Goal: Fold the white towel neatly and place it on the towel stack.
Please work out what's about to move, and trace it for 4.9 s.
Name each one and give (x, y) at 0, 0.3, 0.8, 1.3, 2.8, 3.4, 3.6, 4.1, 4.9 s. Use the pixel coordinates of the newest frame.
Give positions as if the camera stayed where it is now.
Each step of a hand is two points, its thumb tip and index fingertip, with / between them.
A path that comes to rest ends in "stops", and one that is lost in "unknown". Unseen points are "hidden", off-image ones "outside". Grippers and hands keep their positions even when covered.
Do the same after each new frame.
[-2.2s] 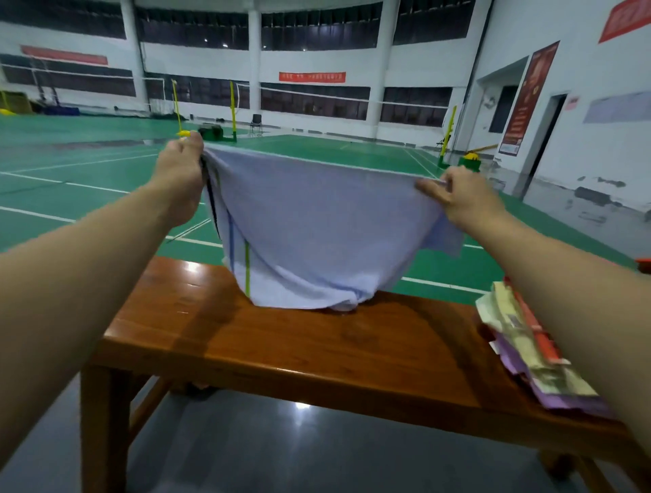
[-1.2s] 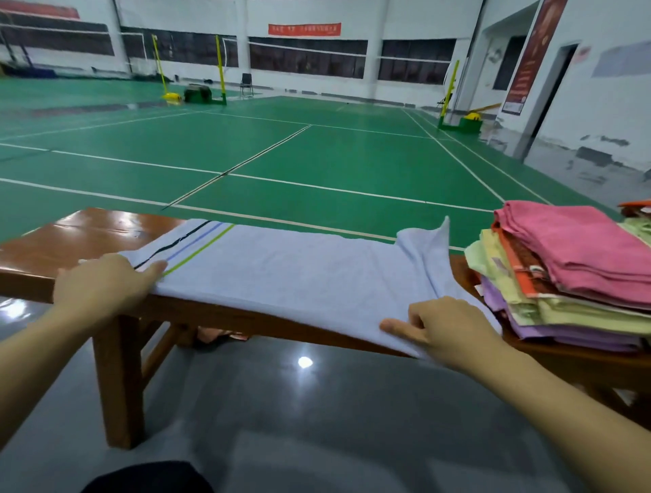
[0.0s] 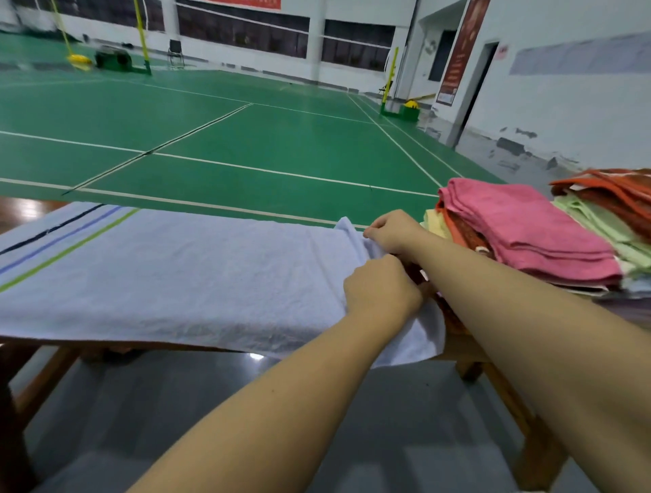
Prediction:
white towel with stripes: (219, 283) (214, 280) (196, 277) (186, 276) (253, 272) (225, 278) (195, 281) (189, 289) (213, 281)
left hand: (423, 276)/(406, 281) (408, 280)/(402, 280) (379, 263)/(379, 258) (378, 258)/(352, 272) (376, 204)/(388, 228) (122, 207)/(136, 232) (64, 240)/(71, 260) (66, 231)/(31, 258) (120, 214)/(113, 229)
right hand: (370, 231)/(373, 240) (360, 241)/(361, 240) (386, 223)/(379, 216) (366, 224)/(360, 219) (405, 133)/(441, 126) (195, 129)/(217, 137) (137, 150)/(166, 160) (177, 176)/(187, 172) (303, 253)/(323, 267)

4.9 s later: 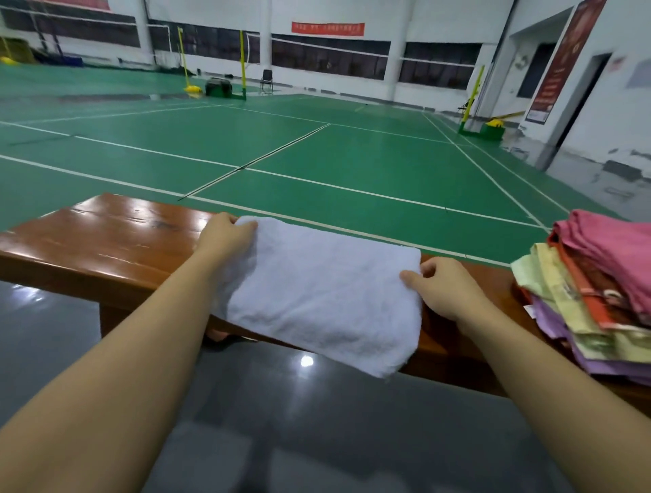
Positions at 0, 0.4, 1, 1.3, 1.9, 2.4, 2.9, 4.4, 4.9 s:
white towel with stripes: (320, 290) (348, 276) (418, 225) (417, 250) (420, 301) (443, 292) (476, 283) (429, 277) outside
left hand: (251, 224)/(246, 236) (267, 192)/(252, 174) (304, 152)/(307, 109) (315, 196)/(318, 155) (384, 274)/(372, 254) (407, 278)/(391, 255) (441, 275)/(427, 259) (390, 234)/(365, 247) (633, 171)/(579, 183)
right hand: (402, 274)/(422, 289) (442, 246)/(455, 233) (486, 220)/(525, 178) (484, 242)/(509, 209) (451, 293)/(473, 279) (484, 294)/(487, 286) (523, 237)/(526, 222) (440, 253)/(448, 255) outside

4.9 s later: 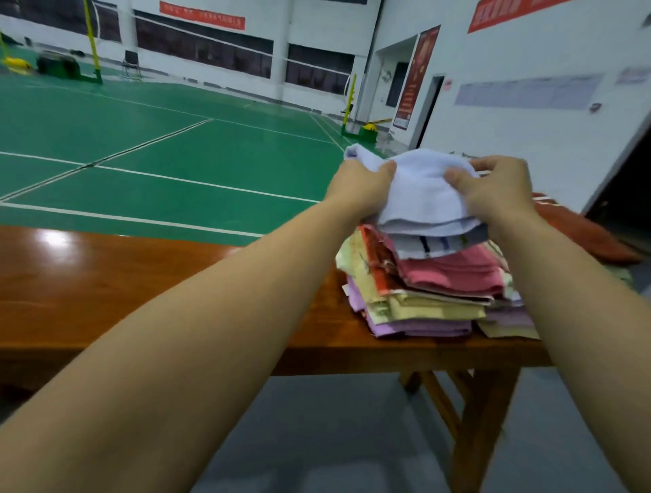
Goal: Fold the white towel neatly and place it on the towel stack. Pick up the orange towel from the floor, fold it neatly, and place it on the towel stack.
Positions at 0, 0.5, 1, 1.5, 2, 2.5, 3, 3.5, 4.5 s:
white towel with stripes: (422, 195) (431, 245) (422, 239) stops
orange towel with leaf pattern: (32, 370) (32, 370) (32, 370) (32, 370) (32, 370) (32, 370) (32, 370) (37, 357) (0, 487)
left hand: (389, 162)/(364, 174) (399, 224)/(390, 234) (394, 228)/(378, 203) (173, 387)/(206, 332) outside/(35, 404) outside outside outside (15, 467)/(19, 473)
right hand: (446, 172)/(454, 174) (425, 227)/(417, 228) (415, 221)/(409, 199) (201, 400)/(195, 352) (65, 480)/(78, 425) (18, 436)/(42, 400) (18, 409)/(40, 385) (9, 398)/(21, 392) (10, 423)/(51, 430)

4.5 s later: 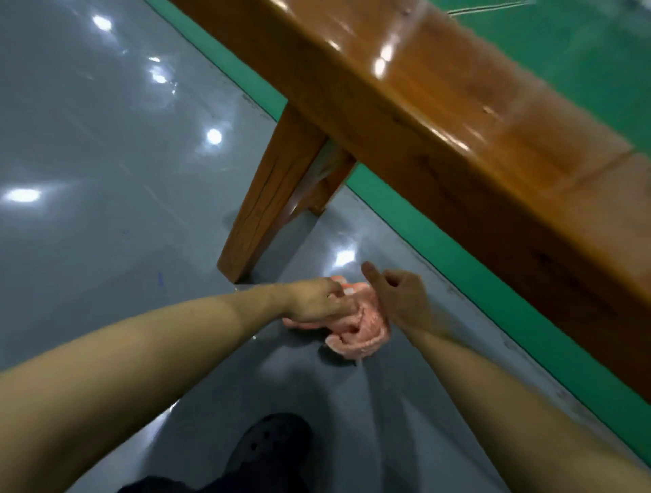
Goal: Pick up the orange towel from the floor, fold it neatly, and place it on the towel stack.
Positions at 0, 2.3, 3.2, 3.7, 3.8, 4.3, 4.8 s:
left hand: (354, 305)/(344, 305) outside outside/(612, 153) outside/(631, 243) outside outside outside

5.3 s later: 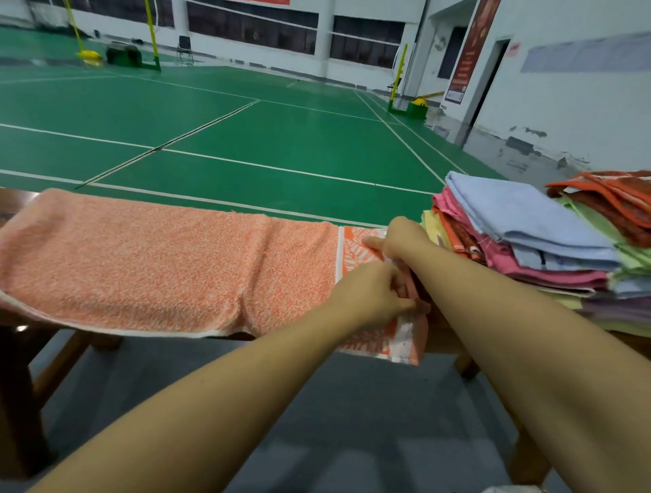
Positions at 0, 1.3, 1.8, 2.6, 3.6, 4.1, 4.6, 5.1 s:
orange towel with leaf pattern: (219, 272) (191, 261) (240, 261) (201, 260) (184, 266) (276, 277) (305, 276) (306, 266)
left hand: (425, 302)/(398, 303) (382, 207)/(368, 239) (421, 192)/(438, 225) (90, 176)/(102, 199) (164, 235)/(165, 223) (251, 241)/(237, 230) (242, 236)/(207, 249) (229, 198)/(204, 200)
right hand: (363, 239)/(393, 248) (387, 169)/(399, 166) (425, 164)/(433, 150) (140, 156)/(179, 139) (224, 251)/(248, 230) (322, 270)/(328, 246) (381, 253)/(405, 274) (386, 233)/(403, 233)

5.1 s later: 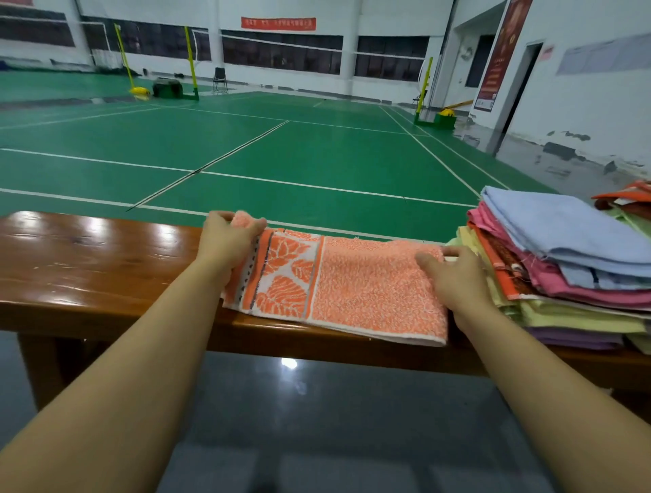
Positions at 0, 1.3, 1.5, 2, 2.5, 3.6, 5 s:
orange towel with leaf pattern: (341, 285) (329, 288) (330, 287) (329, 290) (336, 295) (310, 286) (576, 194)
left hand: (265, 218)/(242, 220) (264, 249)/(256, 230) (265, 232)/(262, 222) (228, 263)/(229, 261) (333, 276)/(323, 254) (241, 220)/(246, 236) (546, 184)/(498, 189)
right hand: (419, 249)/(436, 249) (402, 263)/(404, 250) (403, 254)/(404, 242) (401, 287)/(409, 270) (395, 269)/(421, 256) (302, 234)/(301, 217) (615, 171)/(630, 183)

